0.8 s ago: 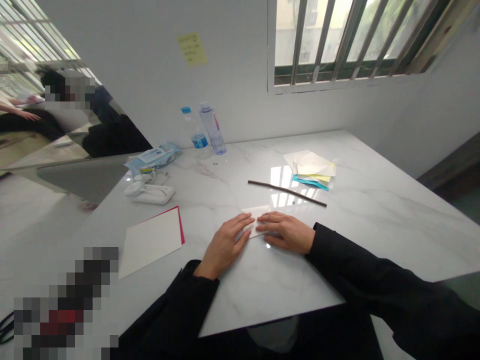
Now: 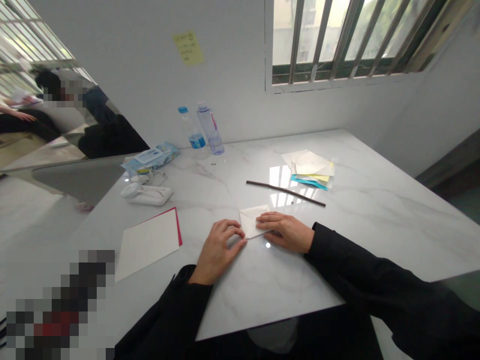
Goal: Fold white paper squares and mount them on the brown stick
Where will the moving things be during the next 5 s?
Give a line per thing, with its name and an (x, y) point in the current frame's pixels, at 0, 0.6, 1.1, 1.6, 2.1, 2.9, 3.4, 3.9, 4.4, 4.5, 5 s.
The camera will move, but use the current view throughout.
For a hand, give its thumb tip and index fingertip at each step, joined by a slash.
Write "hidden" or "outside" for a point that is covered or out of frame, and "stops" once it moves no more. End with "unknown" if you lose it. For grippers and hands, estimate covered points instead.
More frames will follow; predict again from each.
folded white paper square: (254, 222) (254, 221) (254, 222) (255, 221) (254, 221) (254, 220) (259, 232) (259, 224) (258, 204) stops
small metal pin: hidden hidden hidden hidden hidden hidden hidden hidden (289, 200) (288, 202) (270, 196)
left hand: (246, 238)/(245, 239) (244, 232)/(243, 238) (244, 234)/(250, 220) (253, 240)/(260, 231) (253, 240)/(259, 234) (252, 241)/(257, 235) (256, 250)/(263, 244) (253, 244)/(259, 239) (258, 217)/(257, 214) (257, 217)/(258, 214) (260, 213)/(263, 209)
right hand: (265, 235)/(254, 230) (263, 234)/(254, 232) (265, 233)/(254, 230) (266, 226)/(256, 227) (278, 235)/(266, 225) (259, 230)/(252, 208) (259, 223)/(247, 214) (282, 193)/(274, 194) (292, 201)/(288, 202) (293, 201)/(289, 203) (271, 195)/(275, 198)

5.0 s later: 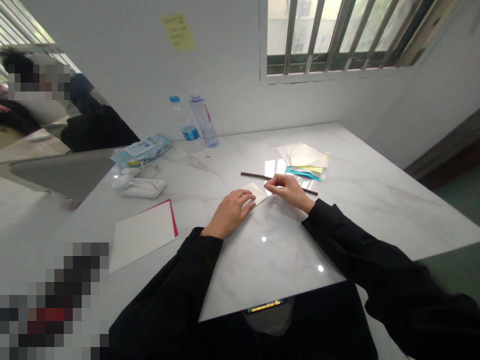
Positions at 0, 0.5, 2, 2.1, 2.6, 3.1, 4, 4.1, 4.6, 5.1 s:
folded white paper square: (253, 195) (244, 197) (242, 194) (242, 194) (242, 192) (242, 192) (243, 191) stops
left hand: (254, 205)/(258, 201) (248, 202)/(235, 188) (251, 197)/(248, 192) (251, 196)/(247, 191) (251, 195)/(245, 190) (250, 195)/(245, 191) (250, 195)/(246, 193) (250, 195)/(246, 193) (250, 194)/(245, 193) (254, 195)/(249, 190)
right hand: (266, 186)/(270, 189) (250, 193)/(254, 195) (249, 192)/(253, 195) (249, 192)/(252, 195) (248, 196)/(251, 198) (249, 196)/(251, 198) (249, 195)/(251, 197) (248, 195)/(251, 197) (248, 194)/(252, 197) (249, 191)/(254, 195)

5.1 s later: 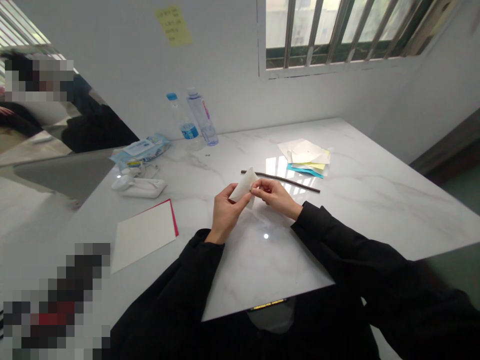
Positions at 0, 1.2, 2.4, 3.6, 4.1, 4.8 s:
folded white paper square: (245, 187) (245, 192) (247, 195) (250, 201) (250, 202) (247, 198)
left hand: (254, 193)/(249, 188) (251, 198)/(249, 190) (254, 197)/(250, 196) stops
right hand: (249, 189)/(254, 193) (251, 194)/(252, 196) (251, 196)/(252, 199) (251, 200)/(252, 206) (250, 202)/(253, 207) (249, 196)/(251, 200)

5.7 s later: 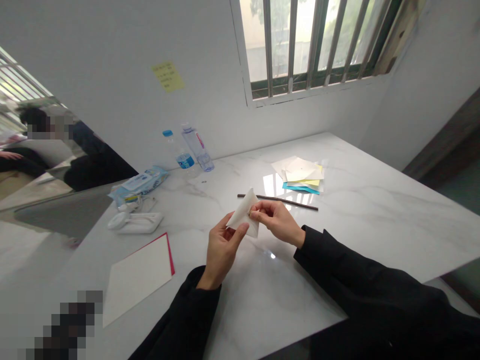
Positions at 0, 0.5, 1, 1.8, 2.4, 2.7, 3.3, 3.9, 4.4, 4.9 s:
folded white paper square: (245, 214) (246, 216) (248, 218) (250, 220) (252, 221) (244, 214) (245, 220) (225, 211) (223, 210) (241, 217)
brown stick: (278, 200) (278, 200) (278, 200) (278, 200) (278, 200) (278, 200) (278, 200) (272, 196) (288, 191) (259, 235)
small metal pin: hidden hidden hidden hidden hidden (245, 215) (246, 221) (223, 210) (222, 210) (240, 216)
left hand: (250, 223)/(247, 213) (251, 221)/(249, 212) (246, 219)/(247, 213) (245, 222)/(248, 218) (248, 223)/(249, 218) (244, 218)/(238, 210) (244, 216)/(243, 215) (222, 212)/(220, 211) (222, 212)/(221, 206) (239, 215)/(240, 210)
right hand: (248, 213)/(252, 218) (248, 213)/(251, 218) (247, 213)/(257, 221) (249, 217)/(261, 226) (250, 217)/(261, 224) (248, 215)/(261, 196) (246, 224)/(247, 221) (272, 198)/(267, 191) (269, 193)/(270, 191) (270, 224)/(252, 227)

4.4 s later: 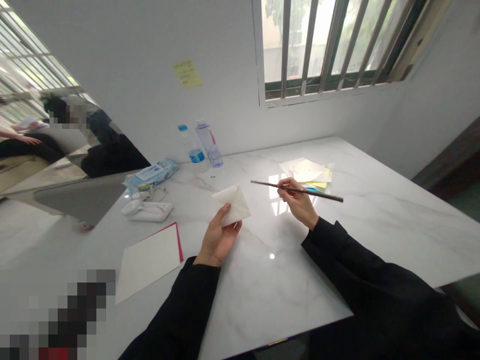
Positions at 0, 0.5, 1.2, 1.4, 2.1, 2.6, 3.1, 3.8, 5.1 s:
folded white paper square: (232, 204) (249, 212) (272, 194) (275, 194) (288, 196) (290, 199) (307, 170) (287, 192) (285, 209)
brown stick: (295, 190) (264, 231) (257, 234) (259, 233) (253, 242) (251, 218) (271, 247) (241, 214) (245, 261)
small metal pin: (231, 204) (248, 211) (273, 194) hidden hidden hidden hidden hidden hidden
left hand: (231, 206)/(230, 201) (247, 210)/(248, 205) (242, 205)/(234, 200) (248, 209)/(235, 194) (258, 199)/(270, 203) (243, 199)/(245, 195) (284, 261)/(289, 259) (245, 216)/(246, 211) (275, 216)/(277, 200)
right hand: (277, 191)/(278, 189) (275, 221)/(258, 223) (272, 197)/(269, 194) unknown

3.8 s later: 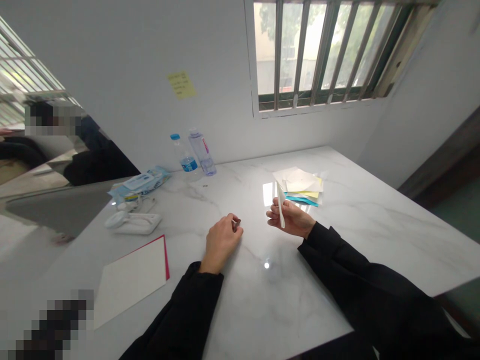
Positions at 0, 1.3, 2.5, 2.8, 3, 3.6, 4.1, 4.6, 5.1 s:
folded white paper square: (281, 204) (277, 223) (269, 211) (267, 212) (267, 212) (263, 211) (279, 190) stops
brown stick: (234, 225) (236, 278) (236, 281) (237, 285) (237, 288) (236, 285) (246, 252) (250, 249) (250, 248)
left hand: (239, 227)/(240, 222) (268, 231)/(269, 214) (263, 225)/(262, 212) (262, 224)/(261, 216) (262, 223)/(260, 217) (261, 223)/(255, 219) (266, 224)/(268, 217) (268, 227)/(271, 224) (266, 227)/(271, 223)
right hand: (280, 208)/(277, 207) (275, 219)/(274, 221) (266, 213)/(258, 212) (266, 214)/(258, 211) (265, 214)/(259, 211) (263, 212)/(258, 209) (279, 190)/(276, 188) (282, 188)/(280, 184) (283, 187)/(281, 185)

